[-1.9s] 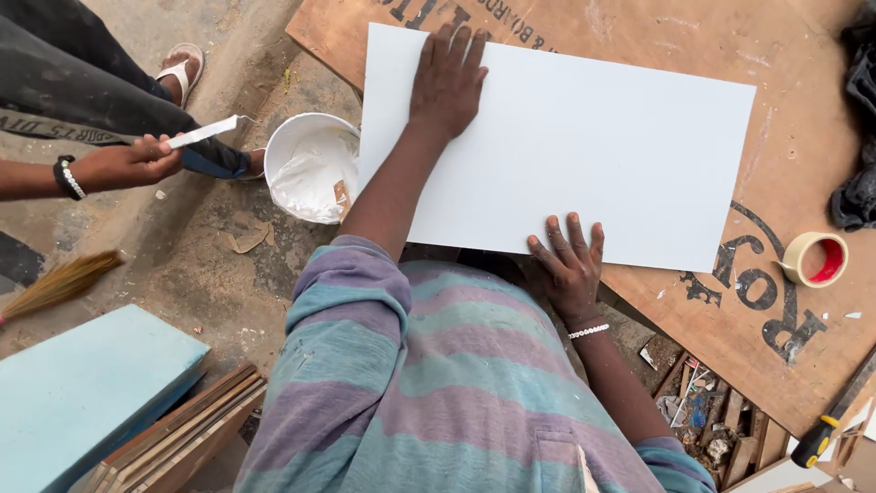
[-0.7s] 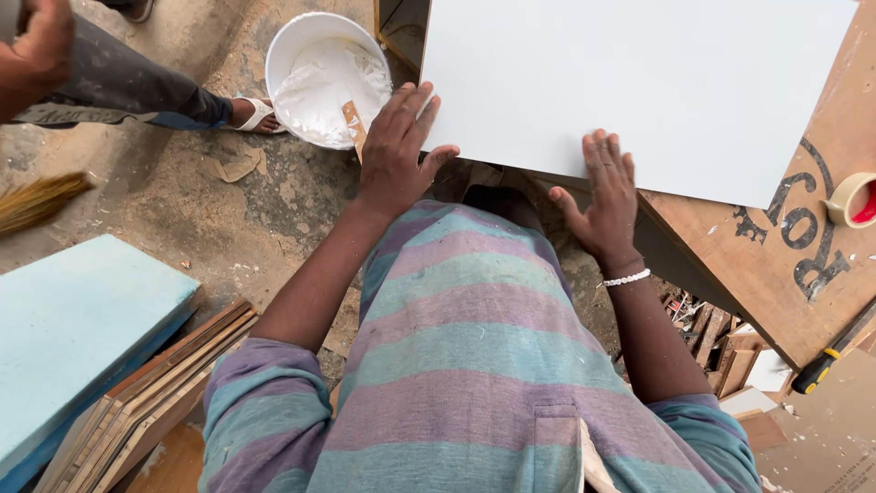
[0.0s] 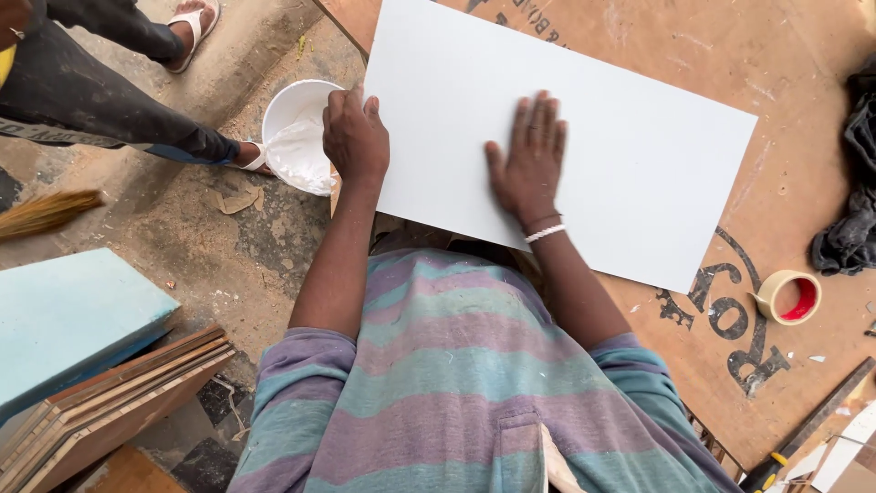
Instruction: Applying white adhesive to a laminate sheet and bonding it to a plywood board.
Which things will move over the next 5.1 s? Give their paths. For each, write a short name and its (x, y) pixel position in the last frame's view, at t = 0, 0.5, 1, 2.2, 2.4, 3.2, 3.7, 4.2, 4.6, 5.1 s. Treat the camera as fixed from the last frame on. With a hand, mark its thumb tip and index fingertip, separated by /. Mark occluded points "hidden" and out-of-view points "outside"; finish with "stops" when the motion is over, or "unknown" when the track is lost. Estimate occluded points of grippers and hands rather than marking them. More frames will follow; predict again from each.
white laminated plywood board: (545, 141) (527, 149) (526, 169) (567, 159) (569, 163) (565, 174) (579, 176) (617, 160) (629, 166) (646, 163)
left hand: (375, 104)/(363, 90) (364, 101)/(357, 106) (397, 120)/(376, 118) (392, 115)/(376, 105) (397, 117)/(381, 109) (373, 123)/(361, 121) (421, 125)/(392, 77) (722, 141)/(717, 118) (720, 144)/(716, 122) (733, 198)/(742, 138)
right hand: (490, 142)/(530, 99) (685, 171)/(748, 176) (674, 199)/(719, 205) (677, 286)/(688, 286) (678, 287)/(686, 289) (679, 289)/(690, 291) (671, 290)/(695, 280) (687, 301)/(703, 297) (691, 300)/(704, 295) (709, 277)/(709, 285)

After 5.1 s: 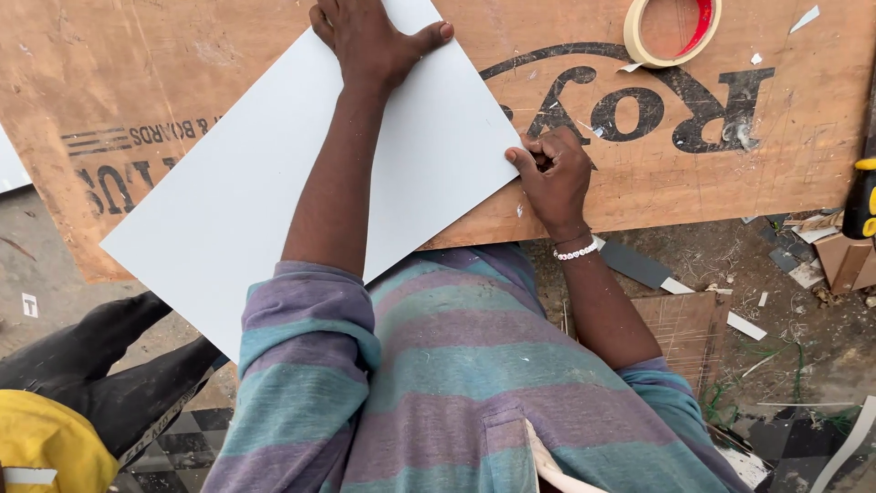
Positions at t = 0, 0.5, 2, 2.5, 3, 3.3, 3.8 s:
white laminated plywood board: (318, 178) (299, 204) (370, 164) (355, 169) (332, 193) (286, 193) (271, 187)
left hand: (451, 41)/outside (256, 162)/(141, 175) (476, 124)/(481, 68) (484, 132)/(485, 75) (226, 289)/(203, 293) (221, 323)/(222, 319) (205, 337)/(201, 328)
right hand: (509, 151)/(525, 149) (457, 98)/(473, 66) (531, 173)/(552, 160) (529, 173)/(550, 164) (558, 188)/(564, 156) (537, 135)/(539, 100) (522, 134)/(531, 120)

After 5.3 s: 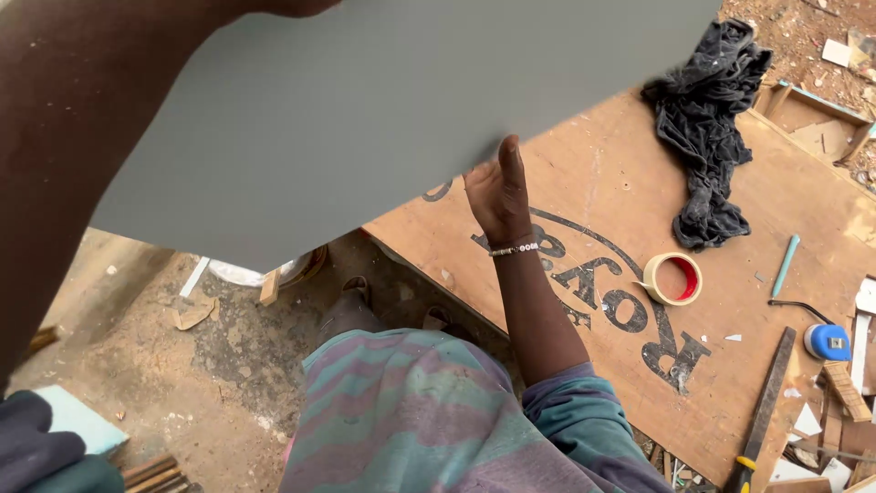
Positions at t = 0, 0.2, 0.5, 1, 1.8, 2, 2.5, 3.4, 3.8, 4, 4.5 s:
white laminated plywood board: (383, 96) (402, 147) (415, 204) (413, 212) (380, 198) (381, 202) (407, 193) (427, 228) (409, 202) (414, 210) (490, 205)
right hand: (514, 141)/(489, 113) (496, 230)/(478, 212) (479, 274)/(466, 259) (509, 346)/(556, 322) (531, 343)/(548, 326) (527, 345)/(544, 330) (451, 302)/(479, 256) (603, 367)/(619, 349) (597, 365)/(614, 348) (601, 369)/(616, 348) (515, 289)/(527, 247)

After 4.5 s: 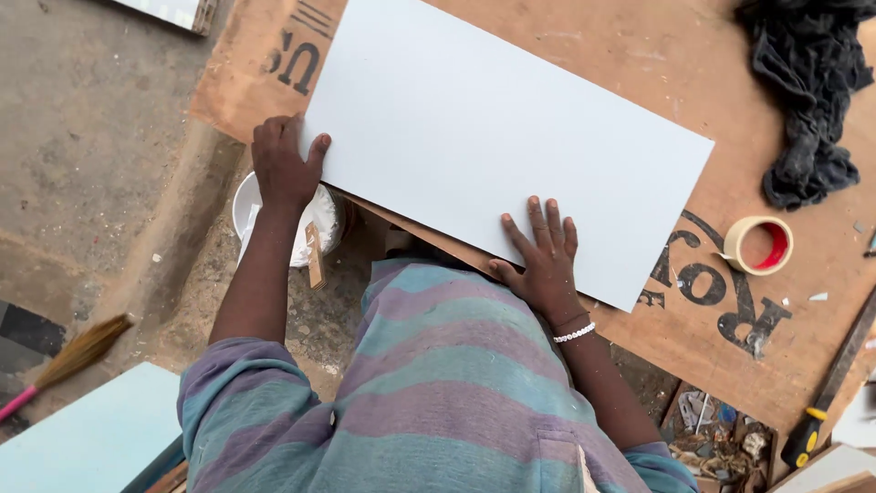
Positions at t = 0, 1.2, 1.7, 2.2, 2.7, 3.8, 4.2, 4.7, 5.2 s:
white laminated plywood board: (495, 148) (581, 122) (597, 133) (506, 157) (404, 130) (404, 130) (517, 142) (523, 125) (559, 114)
metal file with yellow and black handle: (838, 377) (838, 377) (838, 377) (838, 377) (838, 377) (770, 396) (716, 230) (653, 201) (627, 211)
left hand: (330, 140)/(302, 113) (321, 150)/(323, 129) (344, 159)/(335, 125) (387, 190)/(389, 186) (575, 197)/(581, 165) (669, 283)/(687, 231) (667, 146)/(669, 121) (647, 175)/(655, 155) (652, 192)/(651, 155)
right hand: (492, 263)/(507, 217) (478, 19)/outside (381, 181)/(390, 129) (470, 258)/(488, 240) (700, 364)/(749, 361) (694, 440)/(673, 428) (659, 290)/(629, 285) (607, 279)/(583, 283) (594, 279)/(569, 285)

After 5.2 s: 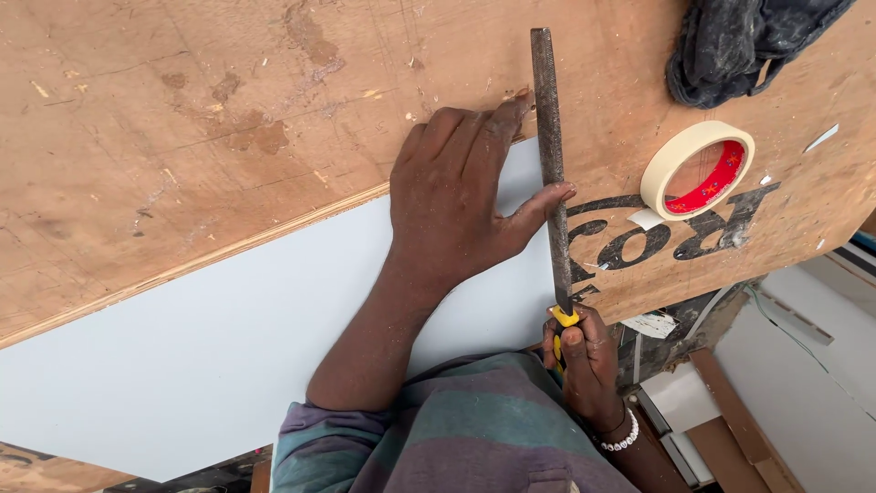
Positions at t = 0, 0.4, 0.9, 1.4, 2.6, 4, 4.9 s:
white laminated plywood board: (301, 322) (291, 307) (293, 302) (291, 303) (326, 327) (387, 342) (387, 342)
metal file with yellow and black handle: (556, 205) (550, 193) (552, 196) (553, 208) (581, 194) (591, 235) (568, 234)
left hand: (576, 192)/(522, 95) (561, 174)/(508, 75) (565, 174)/(493, 54) (557, 179)/(477, 54) (609, 158)/(569, 38) (692, 220)/(742, 140) (692, 252)/(721, 172)
right hand: (571, 330)/(547, 308) (570, 322)/(550, 307) (576, 336)/(560, 322) (575, 342)/(568, 343) (608, 319)/(594, 320) (611, 324)/(603, 311) (615, 332)/(607, 319)

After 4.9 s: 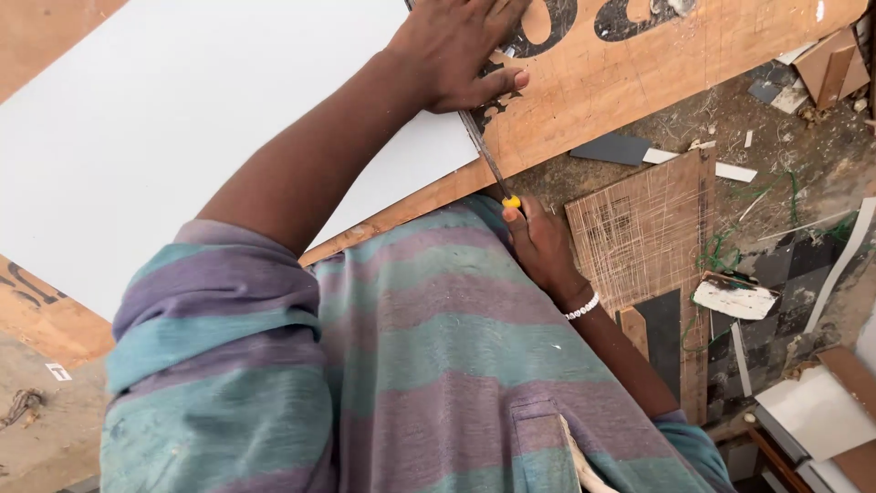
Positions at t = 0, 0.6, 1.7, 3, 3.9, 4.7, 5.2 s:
white laminated plywood board: (226, 123) (226, 123) (226, 123) (76, 164) (129, 153) (152, 107) (161, 79)
metal file with yellow and black handle: (476, 137) (557, 89) (512, 117) (512, 117) (512, 117) (512, 117) hidden
thin white laminate strip: hidden (430, 114) (407, 61) hidden hidden hidden hidden
left hand: (521, 76)/outside (419, 102)/(416, 77) (77, 241)/(38, 232) (46, 285)/outside (144, 4)/outside outside outside
right hand: (505, 209)/(511, 212) (567, 177)/(596, 166) (452, 153)/(459, 117) (482, 78)/(490, 32) (328, 215)/(296, 165) (303, 53)/outside outside

